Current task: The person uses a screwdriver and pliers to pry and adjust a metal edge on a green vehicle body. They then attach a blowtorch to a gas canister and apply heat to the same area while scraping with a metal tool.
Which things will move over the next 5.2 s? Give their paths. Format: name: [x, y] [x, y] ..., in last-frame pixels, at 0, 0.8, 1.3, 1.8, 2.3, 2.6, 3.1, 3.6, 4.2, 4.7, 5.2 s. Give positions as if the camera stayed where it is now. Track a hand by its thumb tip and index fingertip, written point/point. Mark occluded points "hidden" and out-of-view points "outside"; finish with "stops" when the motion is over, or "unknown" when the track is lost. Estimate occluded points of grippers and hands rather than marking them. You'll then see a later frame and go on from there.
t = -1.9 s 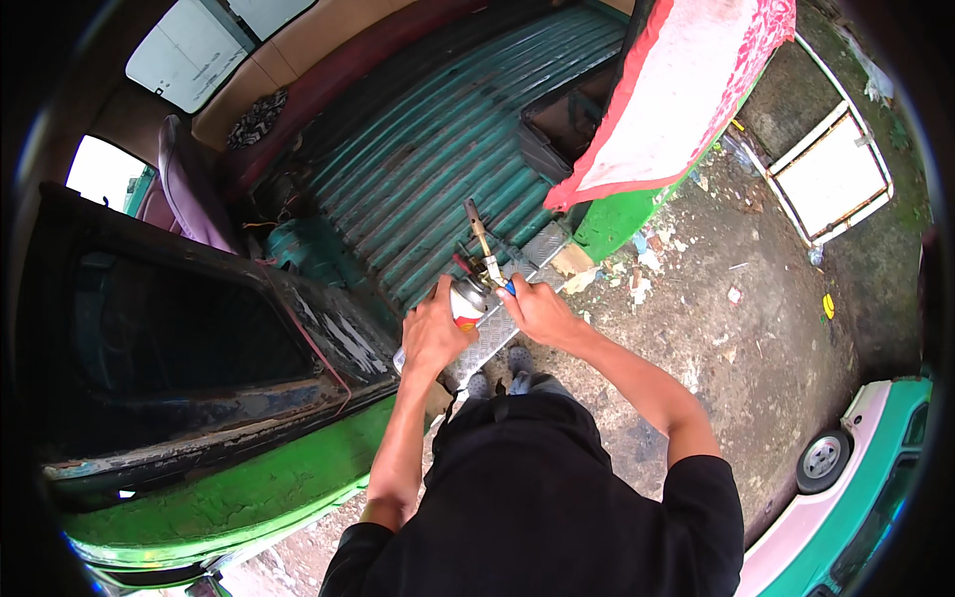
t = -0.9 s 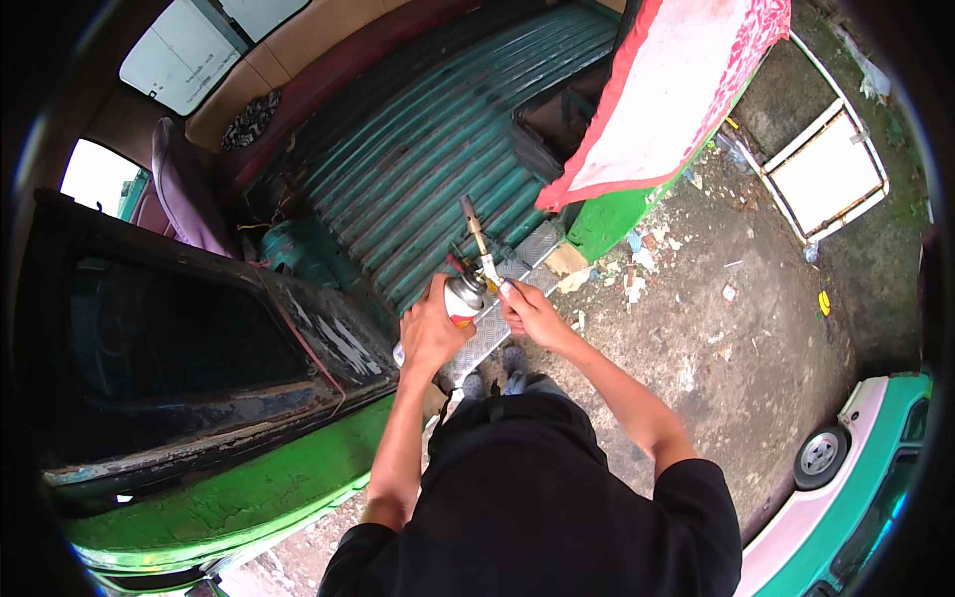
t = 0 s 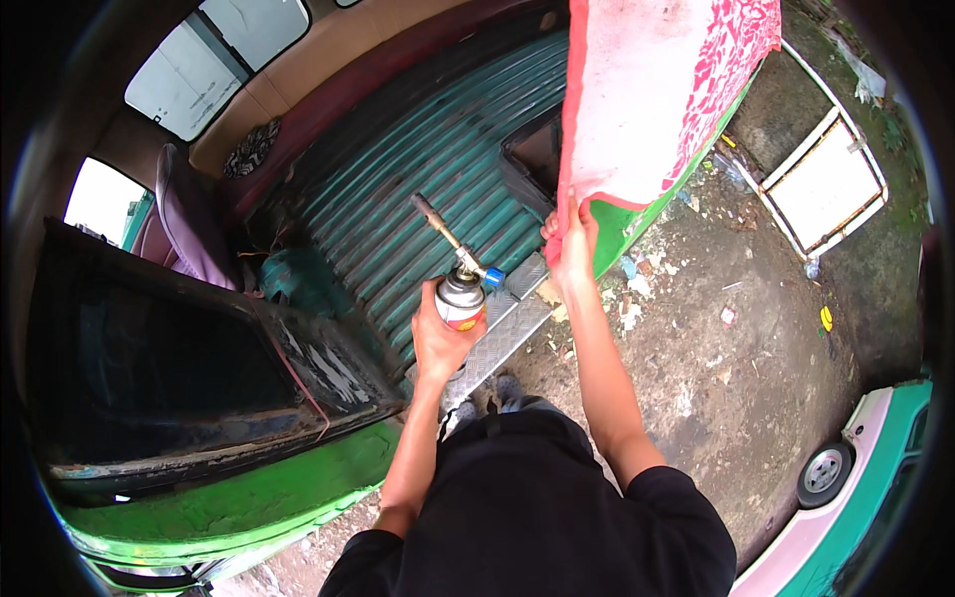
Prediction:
gas canister with blowtorch head: [460, 297] [477, 287] [482, 277] [472, 275] [496, 269] [505, 274] [518, 270] [521, 264] [522, 273] [507, 282] [468, 315]
pink and red floral blanket: [657, 93] [630, 95] [619, 73] [617, 64] [615, 73] [614, 76] [636, 69] [641, 73] [644, 71] [645, 72] [635, 97]
left hand: [485, 315]/[451, 283] [513, 303]/[470, 280] [512, 289]/[462, 267] [503, 284]/[452, 269] [519, 286]/[471, 260] [528, 290]/[484, 264] [541, 292]/[495, 265] [541, 286]/[495, 259] [548, 299]/[501, 273] [538, 298]/[492, 279] [500, 330]/[456, 311]
right hand: [572, 195]/[563, 198] [556, 256]/[569, 233] [544, 241]/[530, 230] [547, 234]/[532, 218] [543, 255]/[533, 242] [535, 248]/[531, 247] [537, 222]/[536, 240] [542, 212]/[536, 227] [536, 234]/[539, 234] [548, 228]/[539, 227] [512, 281]/[515, 302]

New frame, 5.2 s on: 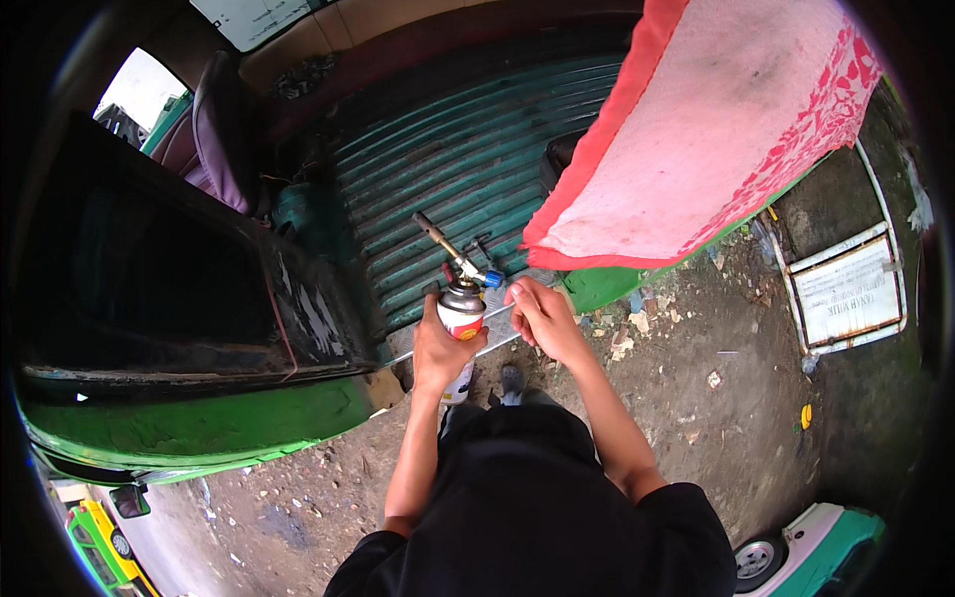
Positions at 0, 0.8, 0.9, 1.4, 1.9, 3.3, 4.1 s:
gas canister with blowtorch head: [461, 307] [423, 321] [419, 323] [423, 345] [429, 366] [419, 328] [420, 343]
yellow lighter: hidden hidden hidden [468, 309] [468, 309] [484, 302] [466, 344]
left hand: [487, 332]/[451, 299] [440, 348]/[414, 313] [437, 350]/[412, 315] [438, 371]/[415, 334] [440, 387]/[416, 352] [432, 339]/[417, 316] [437, 367]/[420, 330]
right hand: [514, 289]/[511, 310] [455, 306]/[463, 300] [453, 310]/[461, 303] [458, 324]/[464, 339] [462, 346]/[461, 360] [481, 304]/[494, 295] [448, 336]/[462, 334]

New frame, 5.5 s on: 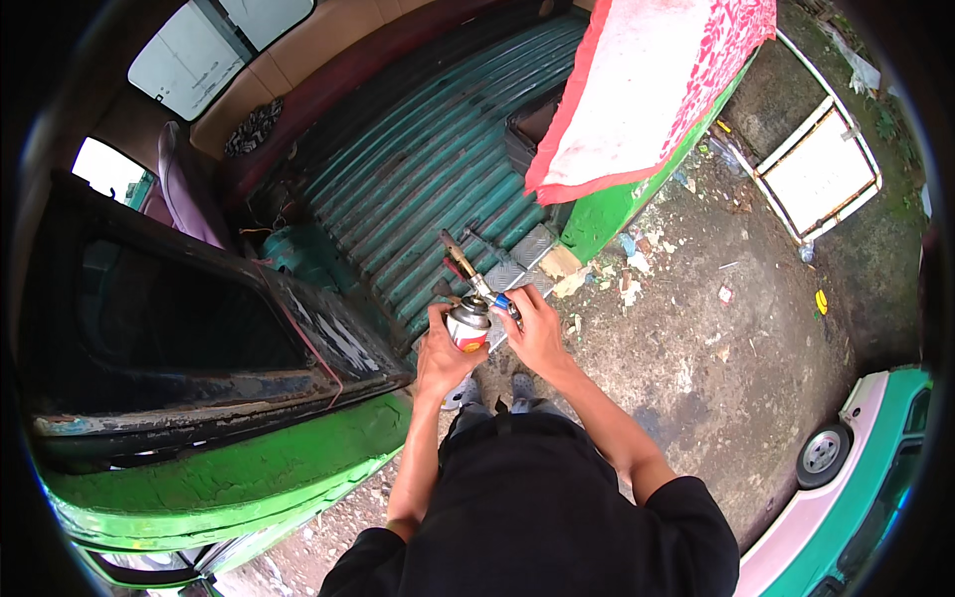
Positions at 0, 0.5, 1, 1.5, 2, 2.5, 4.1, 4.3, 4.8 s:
gas canister with blowtorch head: [469, 322] [459, 328] [449, 350] [451, 357] [450, 363] [451, 360] [449, 367] [449, 369] [451, 334]
yellow lighter: [513, 312] [527, 299] [518, 287] [508, 279] [509, 280] [504, 284] [494, 291] [497, 294] [524, 315]
left hand: [486, 346]/[453, 308] [478, 352]/[449, 312] [452, 376]/[441, 332] [451, 383]/[442, 337] [451, 392]/[444, 342] [451, 387]/[443, 338] [447, 396]/[441, 348] [449, 398]/[444, 351] [461, 361]/[442, 324]
right hand: [499, 311]/[506, 296] [517, 297]/[519, 296] [516, 269]/[515, 292] [512, 258]/[501, 281] [514, 262]/[503, 278] [514, 261]/[502, 282] [496, 270]/[486, 286] [498, 271]/[489, 278] [495, 308]/[507, 307]

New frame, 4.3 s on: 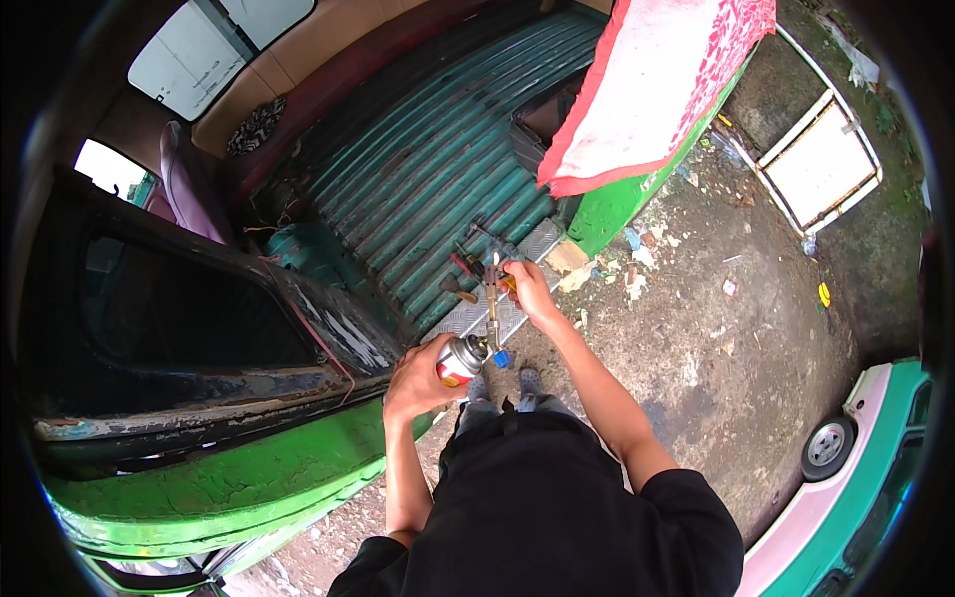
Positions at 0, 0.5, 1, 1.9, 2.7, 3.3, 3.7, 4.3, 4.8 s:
gas canister with blowtorch head: [463, 358] [462, 324] stops
yellow lighter: [507, 282] [535, 302] [519, 300] [515, 299] [516, 300] [518, 300] [510, 306] stops
left hand: [463, 387]/[457, 340] [474, 350]/[453, 313] stops
right hand: [509, 260]/[499, 267] [507, 295]/[519, 295] [496, 304]/[509, 300] [489, 305]/[508, 291] [494, 298]/[505, 299] [496, 296]/[506, 299] [490, 305]/[509, 302] stops

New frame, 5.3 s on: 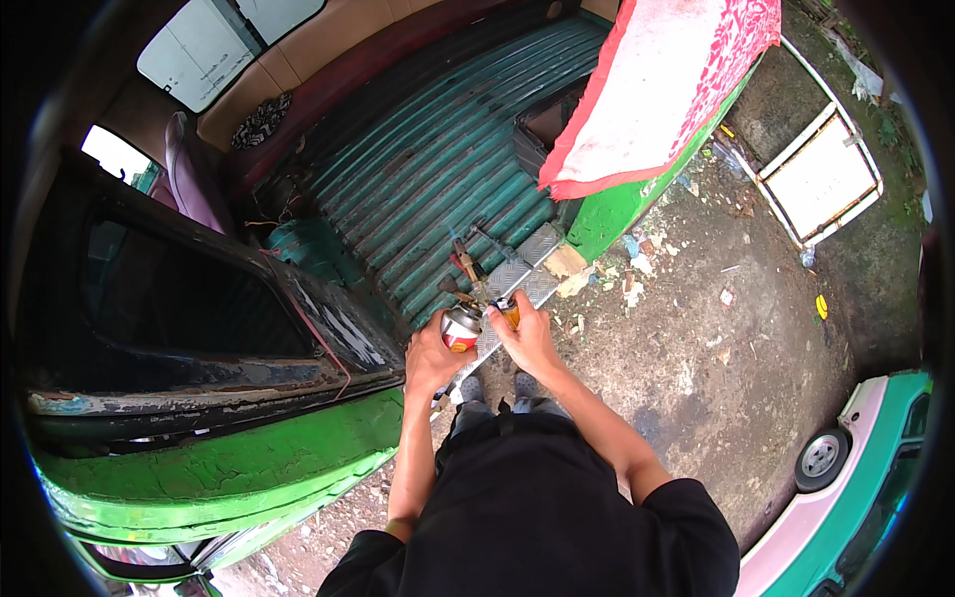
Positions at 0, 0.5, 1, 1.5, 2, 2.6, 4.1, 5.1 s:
gas canister with blowtorch head: [461, 325] [461, 325] [460, 326] [464, 335] [457, 332] [437, 332] [688, 358] [771, 185]
yellow lighter: [510, 313] [510, 313] [511, 311] [528, 292] [506, 284] [500, 275] [500, 275] hidden
metal scraper with wooden handle: [457, 291] [457, 291] [457, 291] [457, 291] [457, 291] [452, 289] [749, 362] [804, 201]
left hand: [475, 352]/[452, 315] [474, 350]/[451, 312] [471, 352]/[449, 317] [479, 354]/[456, 324] [474, 345]/[453, 323] [453, 343]/[436, 321] [695, 383]/[695, 346] [778, 199]/[769, 178]
right hand: [490, 309]/[506, 308] [490, 307]/[505, 306] [485, 312]/[502, 301] [534, 292]/[527, 293] [501, 286]/[506, 278] [461, 313]/[463, 297] [731, 375]/[729, 370] [794, 214]/[792, 213]

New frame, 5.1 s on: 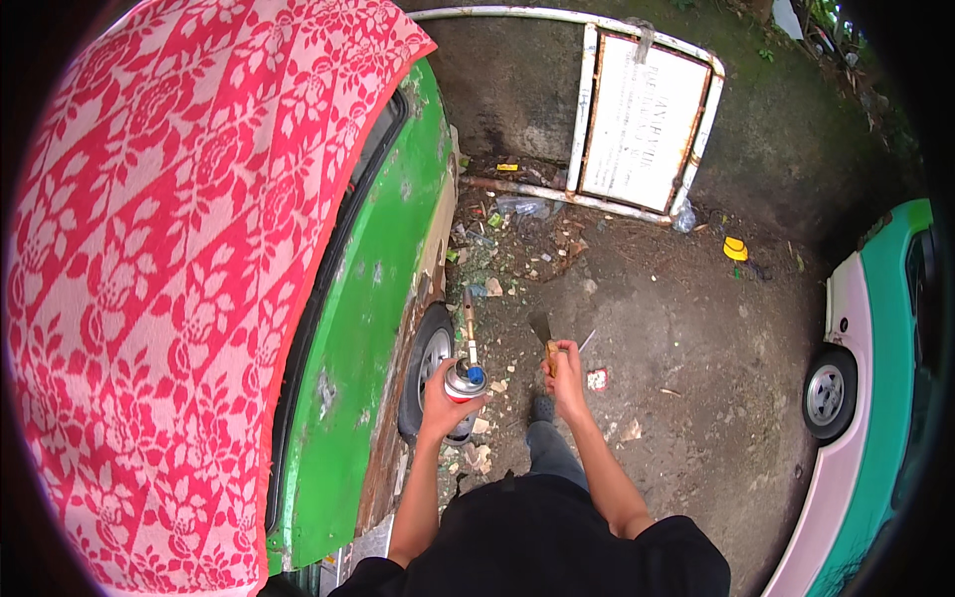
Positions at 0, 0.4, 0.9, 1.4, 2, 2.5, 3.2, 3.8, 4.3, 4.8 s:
gas canister with blowtorch head: [466, 381] [475, 282] [451, 193] [433, 164] [435, 162] [434, 165] [431, 169] [424, 158] [417, 152] [412, 154]
metal scraper with wooden handle: [548, 342] [547, 227] [494, 140] [469, 112] [461, 108] [453, 110] [446, 111] [438, 111] [430, 108] [424, 112]
left hand: [486, 397]/[462, 366] [500, 290]/[469, 272] [470, 197]/[448, 187] [454, 162]/[434, 164] [453, 159]/[436, 161] [453, 163]/[436, 165] [450, 166]/[431, 169] [444, 157]/[427, 157] [437, 153]/[421, 151] [431, 155]/[416, 152]
right hand: [553, 353]/[552, 347] [549, 253]/[548, 251] [508, 179]/[507, 177] [482, 150]/[481, 150] [472, 144]/[473, 147] [465, 143]/[464, 147] [458, 145]/[457, 147] [444, 146]/[448, 149] [424, 143]/[431, 143] [419, 149]/[426, 149]

